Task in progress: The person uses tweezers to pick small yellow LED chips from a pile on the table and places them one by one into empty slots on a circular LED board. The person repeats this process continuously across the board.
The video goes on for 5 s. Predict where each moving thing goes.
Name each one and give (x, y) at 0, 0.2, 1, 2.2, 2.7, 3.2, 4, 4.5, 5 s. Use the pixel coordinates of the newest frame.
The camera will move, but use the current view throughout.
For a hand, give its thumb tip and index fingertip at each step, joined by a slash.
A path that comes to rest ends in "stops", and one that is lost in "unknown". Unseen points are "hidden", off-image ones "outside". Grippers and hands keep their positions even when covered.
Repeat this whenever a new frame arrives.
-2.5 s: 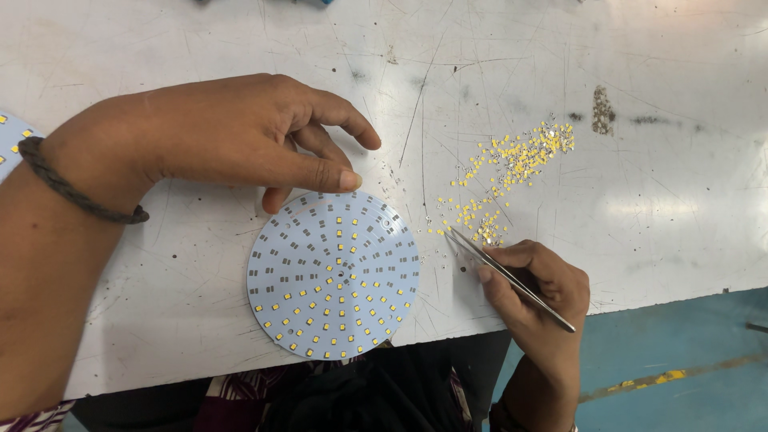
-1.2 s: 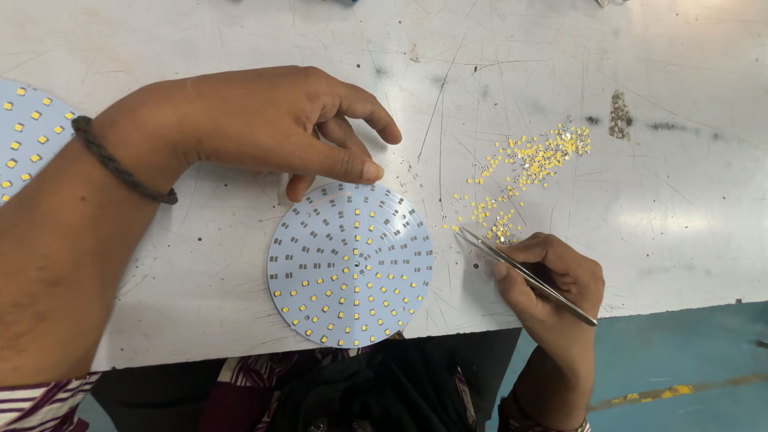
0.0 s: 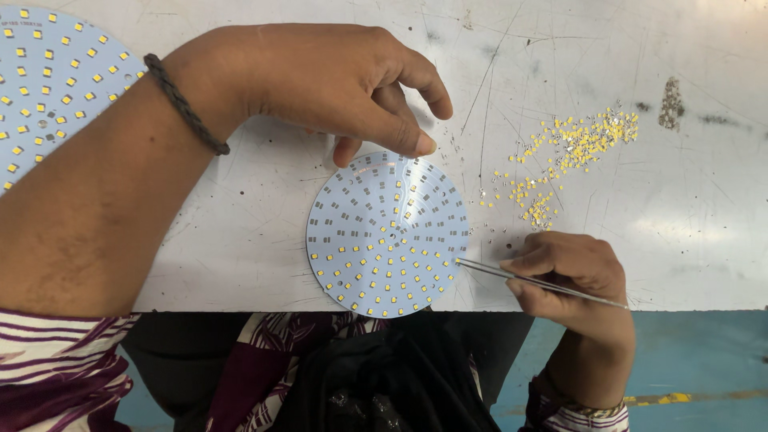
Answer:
metal tweezers: (542, 284) (547, 292) (541, 307) (556, 320) (559, 334) (542, 294) (541, 264) (462, 294) (454, 251)
partly filled round LED board: (388, 234) (388, 234) (388, 234) (388, 234) (387, 222) (346, 209) (338, 227) stops
yellow LED chip: hidden hidden hidden hidden hidden hidden (493, 195) (391, 234) (365, 224)
left hand: (418, 155)/(430, 112) (418, 153)/(430, 112) (417, 155)/(428, 112) (418, 156)/(433, 113) (382, 71)/(372, 27) (409, 92)/(406, 61) (420, 111)/(413, 67) (401, 106)/(400, 74) (393, 119)/(396, 93)
right hand: (506, 284)/(515, 271) (512, 290)/(522, 280) (503, 295)/(516, 288) (523, 310)/(530, 300) (565, 336)/(547, 332) (514, 274)/(515, 268) (520, 238)/(528, 233) (437, 272)/(449, 269) (421, 255)/(427, 239)

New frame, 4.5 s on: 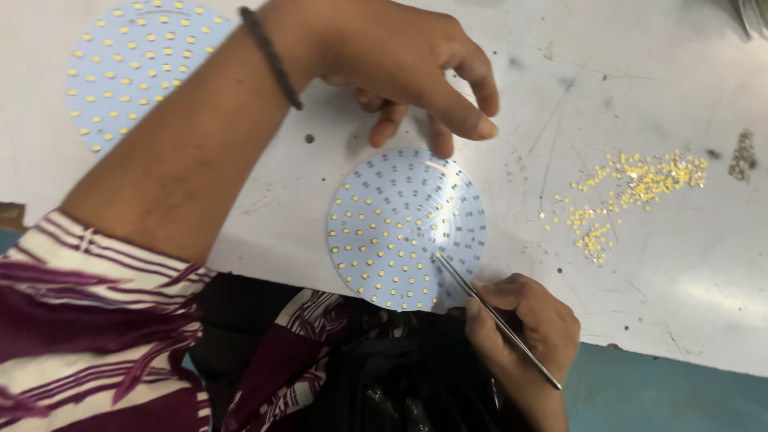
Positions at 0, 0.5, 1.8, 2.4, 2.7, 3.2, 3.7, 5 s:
metal tweezers: (499, 322) (497, 279) (585, 303) (550, 328) (503, 303) (489, 299) (582, 304) (469, 343)
yellow LED chip: (437, 254) (414, 241) hidden hidden hidden hidden hidden hidden
yellow LED chip: hidden hidden (538, 228) (478, 267) (423, 257) hidden hidden hidden
left hand: (474, 139)/(470, 112) (468, 149)/(465, 128) (477, 166)/(476, 132) (461, 155)/(469, 128) (462, 157)/(467, 126) (457, 158)/(464, 132) (474, 165)/(476, 137) (466, 161)/(473, 132)
right hand: (477, 297)/(490, 295) (464, 277)/(472, 264) (564, 278)/(572, 274) (519, 302)/(527, 295) (470, 296)/(480, 281) (459, 295)/(467, 280) (558, 283)/(570, 276) (433, 312)/(451, 309)

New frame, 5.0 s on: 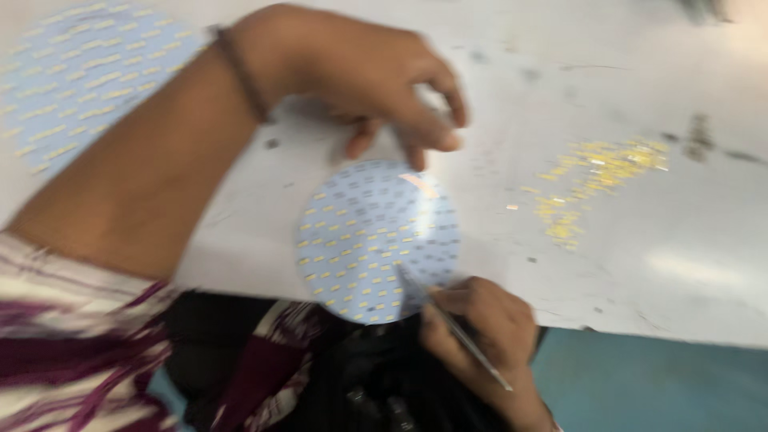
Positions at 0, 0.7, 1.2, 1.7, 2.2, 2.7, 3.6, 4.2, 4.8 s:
metal tweezers: (462, 335) (542, 311) (572, 313) (564, 309) (559, 308) (448, 291) (550, 311) stops
yellow LED chip: hidden hidden hidden (512, 243) (509, 240) (390, 225) hidden hidden hidden
right hand: (425, 307)/(442, 302) (526, 280)/(539, 283) (549, 283)/(556, 286) (539, 281)/(550, 284) (537, 281)/(548, 283) (422, 271)/(437, 269) (527, 281)/(536, 281) (526, 287)/(546, 294) (528, 289)/(545, 293)

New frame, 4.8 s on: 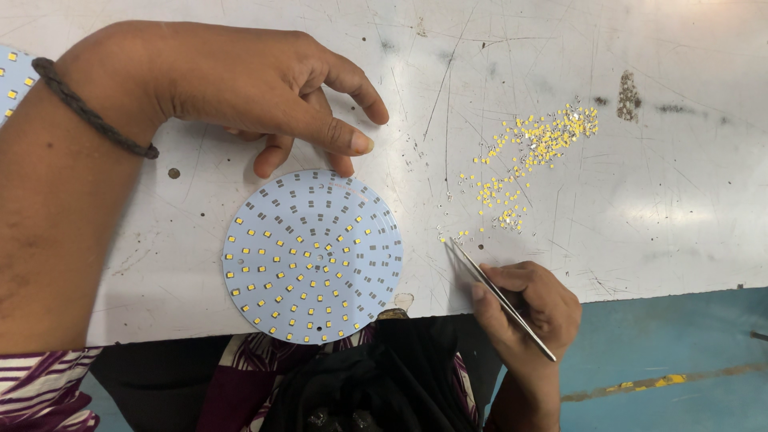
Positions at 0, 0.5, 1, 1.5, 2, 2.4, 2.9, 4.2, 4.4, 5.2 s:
metal tweezers: (503, 300) (498, 300) (488, 319) (521, 252) (474, 260) (370, 302) (364, 303) (529, 289) stops
yellow LED chip: (443, 239) (445, 236) (437, 249) (394, 242) (350, 236) (312, 230) (312, 233) hidden hidden hidden
left hand: (368, 156)/(375, 121) (373, 157)/(375, 120) (347, 161)/(357, 132) (350, 158)/(348, 130) (341, 153)/(342, 126) (332, 147)/(342, 125) (342, 149)/(341, 126) (333, 154)/(339, 126) (333, 155)/(339, 122) (344, 153)/(339, 121)
right hand: (475, 279)/(492, 281) (474, 278)/(491, 280) (463, 286)/(476, 290) (545, 262)/(523, 274) (496, 273)/(481, 278) (346, 278)/(363, 276) (333, 279)/(352, 277) (508, 263)/(522, 268) stops

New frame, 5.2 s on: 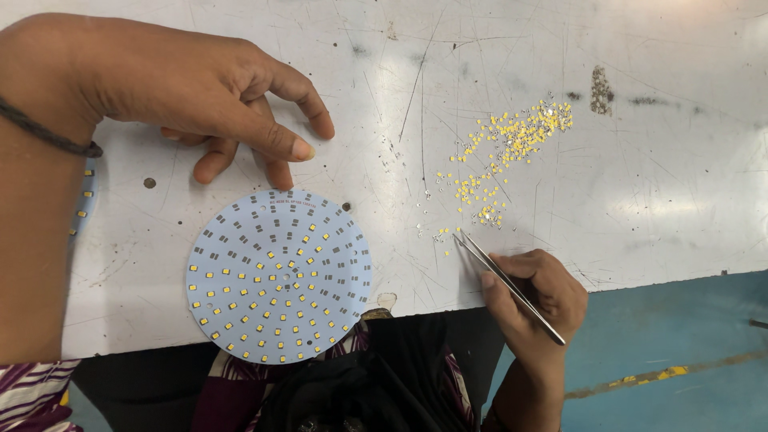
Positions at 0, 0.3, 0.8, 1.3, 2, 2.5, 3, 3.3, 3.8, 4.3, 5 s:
metal tweezers: (511, 288) (516, 286) (532, 270) (534, 265) (407, 324) (526, 280) (524, 279) (518, 274) (423, 277) (444, 300) (403, 327)
yellow LED chip: (457, 229) (457, 229) (457, 229) (462, 222) (317, 295) hidden hidden hidden hidden hidden hidden
yellow LED chip: hidden hidden hidden hidden hidden (456, 228) (456, 228) (450, 223) (337, 265) hidden hidden
left hand: (314, 162)/(312, 129) (311, 161)/(309, 128) (311, 150)/(327, 129) (318, 155)/(324, 127) (292, 153)/(303, 125) (318, 152)/(321, 127) (320, 160)/(318, 132) (310, 156)/(327, 133) (299, 154)/(304, 130) stops
right hand: (488, 269)/(502, 266) (495, 268)/(504, 262) (506, 259)/(513, 251) (506, 255)/(515, 245) (371, 314)/(383, 304) (497, 261)/(503, 260) (496, 262)/(506, 255) (489, 259)/(495, 252) (391, 284)/(394, 265) (397, 294)/(409, 278) (366, 312)/(384, 304)

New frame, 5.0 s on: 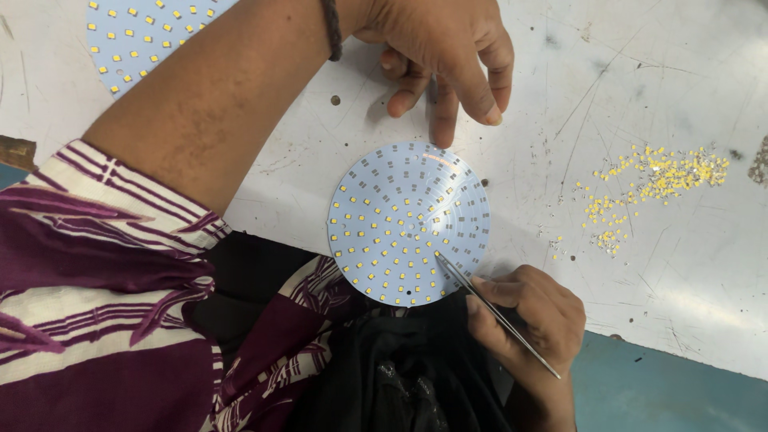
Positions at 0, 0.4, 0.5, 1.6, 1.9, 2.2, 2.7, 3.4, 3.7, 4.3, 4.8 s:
metal tweezers: (499, 316) (617, 317) (616, 317) (608, 311) (606, 312) (501, 336) (498, 324) (594, 326) (510, 340) (563, 346) (672, 327)
yellow LED chip: hidden (551, 244) (551, 244) (551, 244) (550, 242) (442, 268) hidden hidden hidden hidden hidden
yellow LED chip: (556, 260) (556, 260) (556, 260) (556, 260) (556, 260) (556, 260) (556, 260) (547, 255) (454, 274) hidden hidden
left hand: (475, 122)/(476, 104) (482, 132)/(477, 112) (484, 135)/(476, 112) (479, 140)/(466, 112) (486, 135)/(485, 117) (468, 121)/(469, 101) (473, 123)/(471, 107) (483, 133)/(473, 109) (475, 121)/(473, 100) (479, 120)/(479, 100) (496, 132)/(486, 108)
right hand: (466, 290)/(486, 289) (591, 288)/(599, 291) (596, 289)/(604, 292) (583, 285)/(596, 282) (578, 286)/(589, 284) (479, 308)/(496, 307) (477, 302)/(495, 301) (571, 297)/(584, 305) (491, 311)/(510, 318) (547, 299)/(558, 300) (647, 311)/(635, 301)

